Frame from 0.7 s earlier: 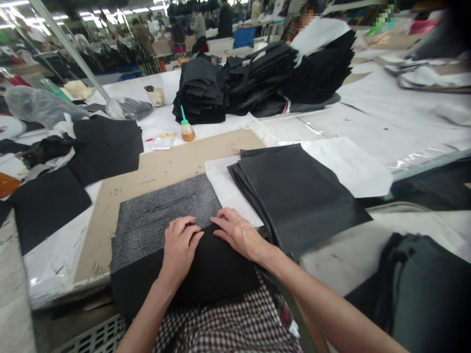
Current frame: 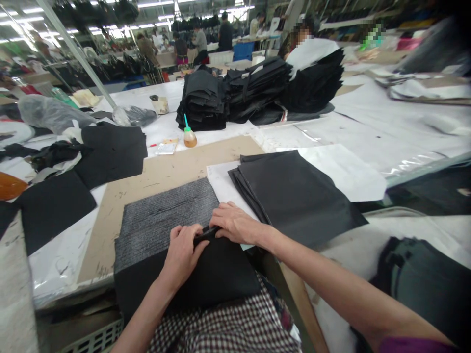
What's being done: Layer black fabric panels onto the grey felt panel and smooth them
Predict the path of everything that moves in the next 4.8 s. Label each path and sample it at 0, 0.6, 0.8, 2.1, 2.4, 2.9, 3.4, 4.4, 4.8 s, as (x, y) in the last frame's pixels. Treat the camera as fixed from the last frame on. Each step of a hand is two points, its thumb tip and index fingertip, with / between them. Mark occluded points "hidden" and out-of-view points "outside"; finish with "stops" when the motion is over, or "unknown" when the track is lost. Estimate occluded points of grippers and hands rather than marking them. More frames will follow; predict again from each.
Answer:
black fabric panel: (197, 277) (196, 275) (197, 273) (187, 273) (199, 275) (200, 268) (201, 269) (192, 272) (189, 276)
left hand: (205, 239)/(204, 231) (177, 250)/(173, 234) (149, 262)/(145, 248) unknown
right hand: (216, 234)/(215, 228) (218, 236)/(221, 229) (218, 234)/(220, 228) (215, 232)/(217, 232) (218, 232)/(218, 233) (225, 220)/(221, 221) (228, 223)/(222, 226) (218, 242)/(202, 231) (213, 240)/(199, 233)

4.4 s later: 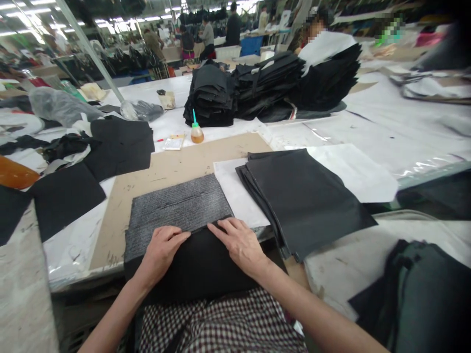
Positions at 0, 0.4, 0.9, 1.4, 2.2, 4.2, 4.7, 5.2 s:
black fabric panel: (200, 265) (199, 267) (185, 268) (180, 274) (181, 278) (143, 264) (181, 282) (291, 220)
left hand: (182, 240)/(190, 234) (181, 244)/(190, 238) (161, 251)/(171, 243) (158, 258)/(166, 248) (125, 271)/(138, 257) (134, 312)/(136, 295) (86, 334)/(100, 328) (163, 260)/(168, 246)
right hand: (226, 237)/(210, 225) (221, 234)/(207, 228) (202, 245)/(188, 234) (183, 252)/(171, 243) (161, 262)/(145, 256) unknown

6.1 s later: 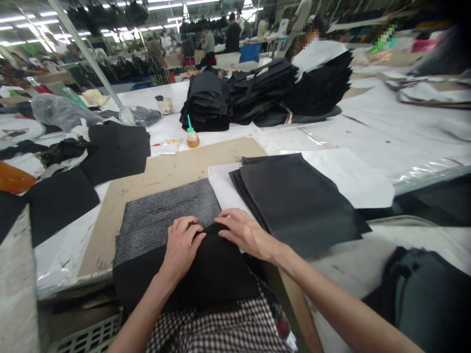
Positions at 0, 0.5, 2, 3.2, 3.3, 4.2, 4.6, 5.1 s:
black fabric panel: (195, 275) (193, 275) (196, 265) (185, 271) (185, 272) (168, 279) (166, 283) (161, 286)
left hand: (202, 233)/(203, 232) (203, 241)/(201, 224) (198, 231)/(204, 225) (162, 248)/(173, 240) (163, 247)/(172, 235) (138, 260)/(149, 251) (132, 267)/(148, 256) (107, 276)/(121, 266)
right hand: (223, 233)/(216, 221) (212, 239)/(202, 227) (221, 221)/(216, 223) (212, 240)/(195, 231) (212, 240)/(195, 230) (187, 253)/(169, 242) (171, 256)/(159, 246) (151, 266)/(133, 259)

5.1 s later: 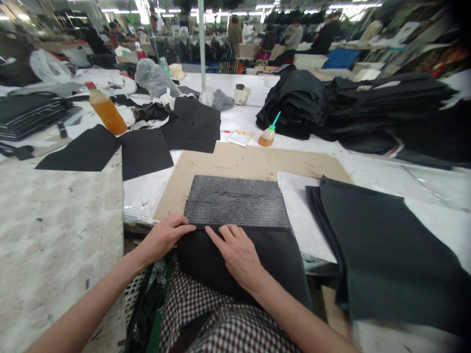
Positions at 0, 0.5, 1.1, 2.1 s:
black fabric panel: (232, 265) (238, 270) (242, 265) (303, 276)
left hand: (185, 231)/(195, 229) (177, 237)/(191, 231) (206, 239)/(211, 232) (217, 237)/(216, 222)
right hand: (222, 242)/(208, 228) (221, 243)/(208, 228) (230, 244)/(220, 229) (383, 256)/(361, 257)

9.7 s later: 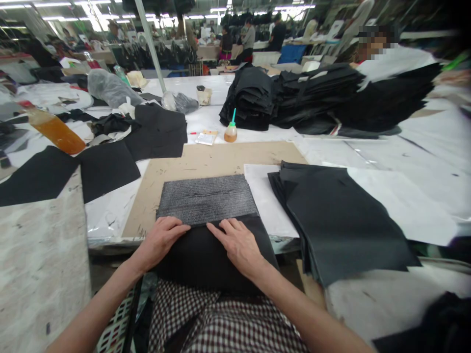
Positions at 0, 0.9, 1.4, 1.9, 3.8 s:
black fabric panel: (206, 259) (202, 261) (203, 263) (208, 266) (356, 222)
left hand: (183, 232)/(191, 228) (177, 237)/(187, 229) (151, 242)/(164, 236) (144, 250)/(158, 239) (209, 232)/(209, 220)
right hand: (223, 236)/(210, 224) (196, 241)/(189, 229) (194, 241)/(180, 231) (177, 246)/(168, 235) (417, 200)/(401, 204)

